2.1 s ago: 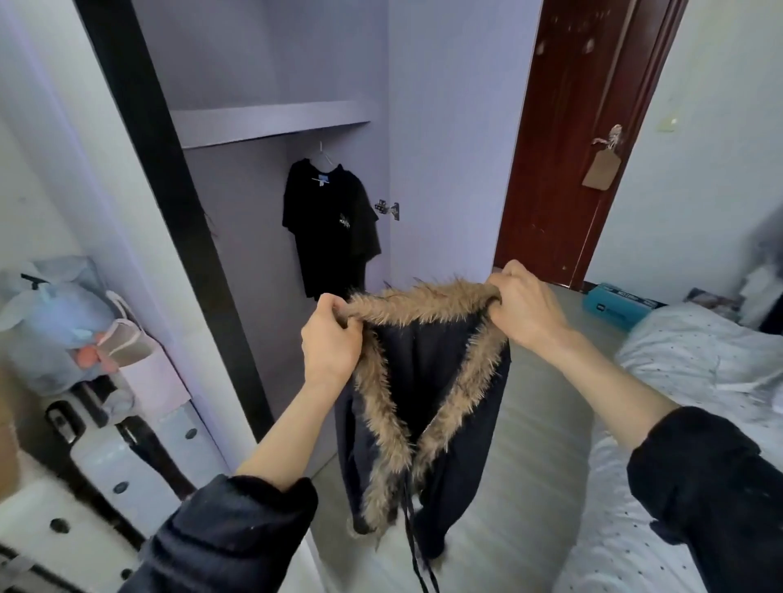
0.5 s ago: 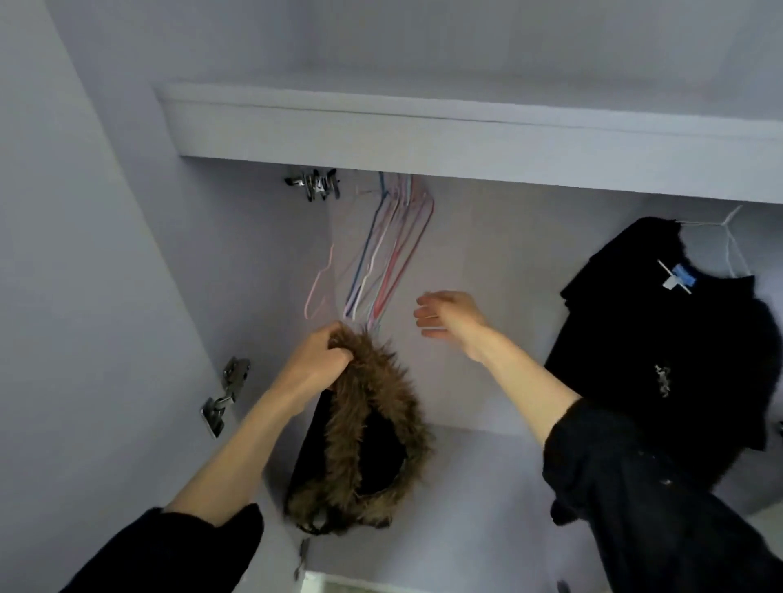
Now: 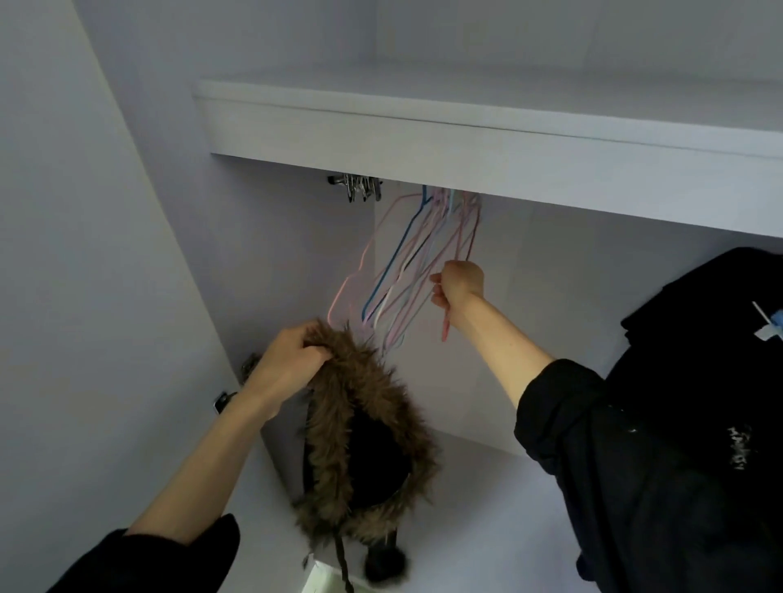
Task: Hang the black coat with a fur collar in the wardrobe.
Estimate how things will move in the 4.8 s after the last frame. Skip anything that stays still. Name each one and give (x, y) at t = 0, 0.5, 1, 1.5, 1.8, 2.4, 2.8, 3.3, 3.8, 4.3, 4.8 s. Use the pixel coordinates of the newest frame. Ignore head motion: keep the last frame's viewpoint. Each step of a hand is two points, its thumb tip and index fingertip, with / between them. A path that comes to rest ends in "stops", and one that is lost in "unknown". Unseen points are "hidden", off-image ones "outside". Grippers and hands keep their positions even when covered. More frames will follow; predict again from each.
black coat with fur collar: (365, 452) (420, 494) (428, 501) (405, 517) (426, 521) (470, 506) (454, 475) (430, 463) (480, 457) (478, 463) (492, 462)
coral pink hanger: (462, 263) (537, 283) (559, 391) (593, 467) (547, 469) (524, 435) (515, 379) (443, 365) (471, 369) (496, 362) (535, 382)
left hand: (329, 352)/(348, 342) (367, 359)/(378, 359) (380, 379)/(386, 377) (362, 398)/(373, 384) (412, 395)/(415, 385) (477, 382)/(457, 374) (457, 339)/(441, 337) (355, 337)/(361, 336) (359, 360)/(377, 347) (412, 333)/(421, 325) (411, 307)/(410, 305)
right hand: (450, 271)/(437, 268) (538, 296)/(527, 279) (586, 352)/(563, 372) (609, 429)/(605, 456) (552, 424)/(547, 457) (527, 381)/(524, 401) (504, 460)/(523, 438) (551, 410)/(549, 403) (599, 365)/(596, 376) (573, 349)/(568, 337) (551, 345)/(528, 332)

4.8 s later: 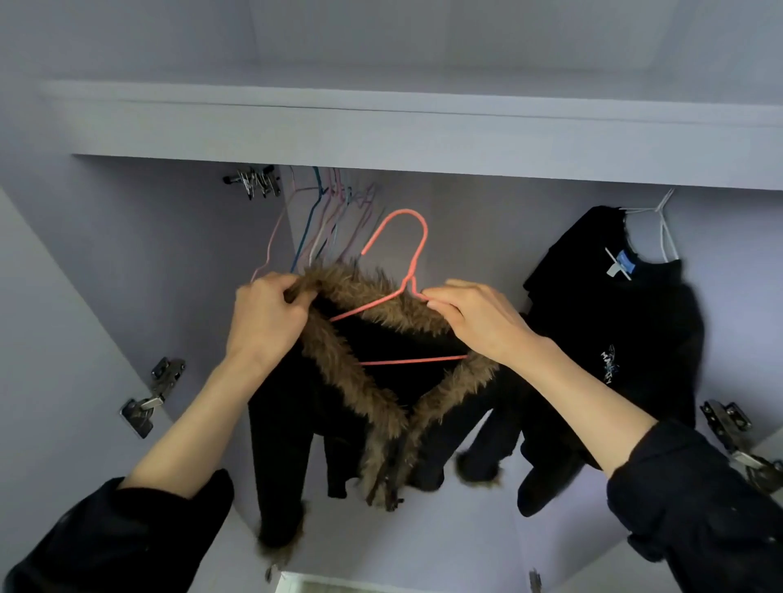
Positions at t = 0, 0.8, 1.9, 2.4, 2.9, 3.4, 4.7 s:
black coat with fur collar: (379, 397) (453, 429) (612, 354) (601, 348) (616, 348) (653, 396) hidden
coral pink hanger: (407, 324) (483, 345) (652, 233) (652, 219) (673, 222) (715, 243) hidden
left hand: (308, 284)/(308, 284) (383, 325)/(396, 305) (467, 228)/(550, 158) (468, 223)/(549, 159) (474, 245)/(542, 168) (359, 419)/(359, 370) unknown
right hand: (432, 298)/(416, 292) (495, 323)/(480, 333) (622, 244)/(610, 230) (630, 233)/(627, 224) (642, 261)/(636, 243) (459, 403)/(437, 401) unknown

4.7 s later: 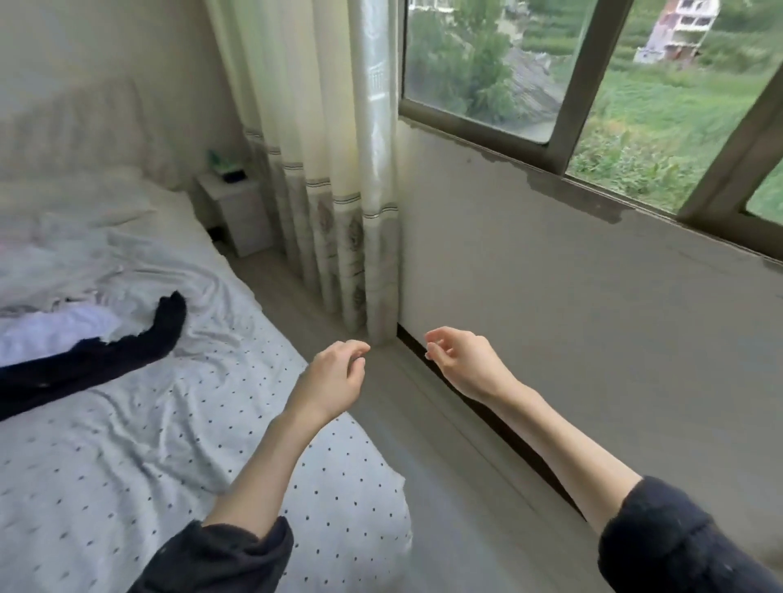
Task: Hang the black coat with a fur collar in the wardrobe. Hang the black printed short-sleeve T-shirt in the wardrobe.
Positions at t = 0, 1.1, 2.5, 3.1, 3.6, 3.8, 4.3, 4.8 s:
black printed T-shirt: (43, 377) (43, 377) (43, 377) (68, 370) (89, 343) (95, 350) (80, 328) (65, 269)
left hand: (357, 356)/(368, 345) (226, 247)/(221, 248) (137, 332)/(137, 336) (103, 356)/(100, 356) (143, 306)/(148, 309) (110, 354)/(87, 361) (56, 326)/(56, 325) outside
right hand: (431, 342)/(422, 341) (249, 196)/(239, 203) (119, 322)/(112, 331) (99, 353)/(101, 361) (104, 337)/(97, 347) (93, 334)/(89, 339) (77, 322)/(71, 329) outside

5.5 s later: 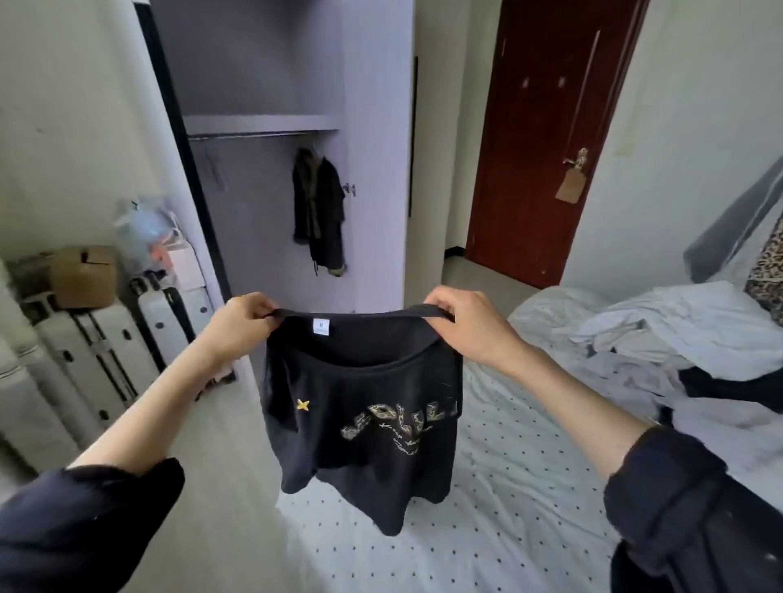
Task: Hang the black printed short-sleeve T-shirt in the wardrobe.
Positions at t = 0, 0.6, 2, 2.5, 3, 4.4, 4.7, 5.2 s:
black printed T-shirt: (367, 416) (214, 375) (299, 257) (285, 225) (245, 220) (242, 207) (251, 207) (255, 210)
light blue hanger: hidden hidden (226, 170) (226, 170) (226, 170) (231, 168) (230, 170) (242, 171)
left hand: (276, 318)/(282, 318) (181, 289)/(195, 291) (268, 220)/(273, 219) (252, 214)/(253, 212) (230, 203)/(230, 198) (231, 194)/(229, 188) (237, 196)/(235, 191) (235, 199)/(235, 199)
right hand: (425, 312)/(424, 313) (267, 299)/(283, 301) (325, 221)/(330, 223) (302, 205)/(300, 207) (262, 208)/(257, 211) (225, 181)/(222, 176) (227, 181)/(218, 179) (242, 172)/(235, 169)

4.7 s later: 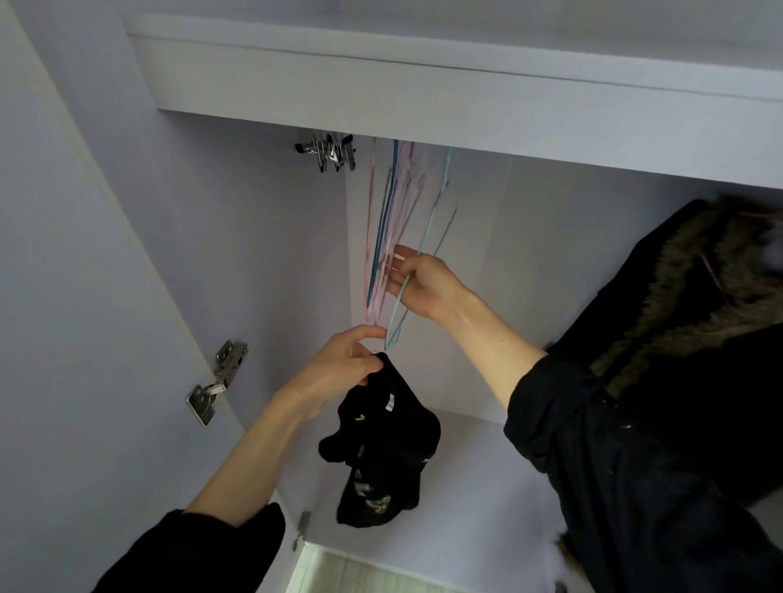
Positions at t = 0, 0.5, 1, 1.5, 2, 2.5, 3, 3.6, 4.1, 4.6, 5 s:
black printed T-shirt: (382, 446) (393, 456) (387, 441) (449, 470) (432, 467) (402, 480) (460, 455) (439, 427) (424, 418) (452, 411) (453, 428)
light blue hanger: (425, 251) (468, 257) (529, 271) (550, 337) (570, 418) (550, 459) (523, 439) (537, 376) (480, 346) (460, 316) (464, 340)
left hand: (379, 362)/(392, 335) (373, 363)/(380, 354) (390, 354)/(393, 349) (422, 371)/(427, 366) (414, 390)/(415, 387) (405, 384)/(410, 382) (481, 372)/(484, 364) (475, 325)/(482, 318) (399, 299)/(406, 289) (368, 296)/(380, 294) (401, 319)/(413, 312)
right hand: (399, 281)/(390, 255) (470, 256)/(461, 235) (530, 249)/(526, 247) (551, 306)/(548, 330) (581, 377)/(568, 392) (564, 400)/(571, 435) (542, 352)/(536, 397) (500, 436)/(497, 416) (523, 430)/(531, 424) (575, 415)/(584, 417) (566, 387)/(594, 405)

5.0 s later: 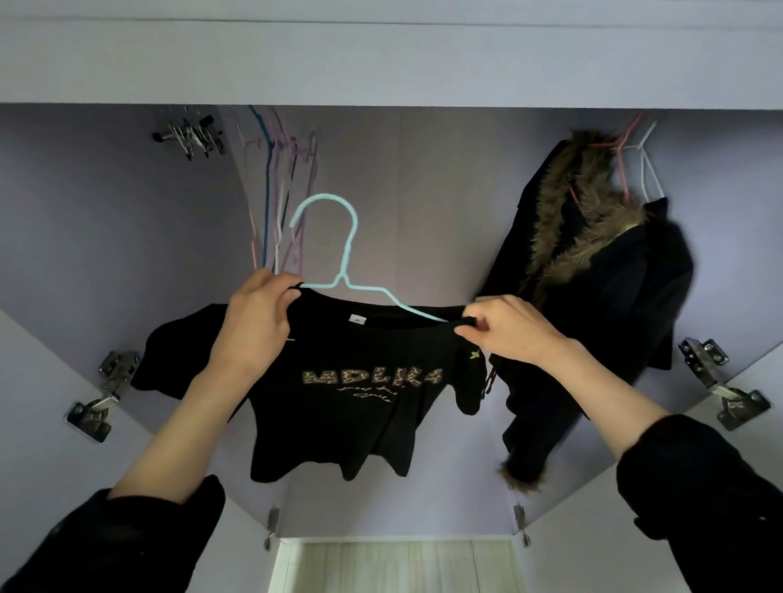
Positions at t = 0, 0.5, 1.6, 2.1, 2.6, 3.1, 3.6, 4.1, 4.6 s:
black printed T-shirt: (355, 385) (372, 391) (423, 405) (496, 423) (539, 364) (570, 279) (563, 277) (578, 288) (578, 288)
light blue hanger: (346, 300) (363, 284) (468, 305) (518, 319) (581, 250) (613, 176) (621, 170) (647, 160) hidden
left hand: (285, 292)/(298, 283) (310, 283)/(319, 275) (406, 301)/(416, 289) (459, 311)/(470, 290) (476, 181)/(562, 97) (468, 175)/(569, 78) (472, 170)/(569, 78) (476, 230)/(531, 145) (206, 577)/(209, 515)
right hand: (456, 326)/(477, 335) (425, 281)/(420, 253) (474, 296)/(465, 311) (544, 335)/(520, 314) (579, 265)/(561, 244) (614, 170)/(603, 154) (617, 185)/(612, 168) (608, 219)/(608, 198) (304, 474)/(294, 443)

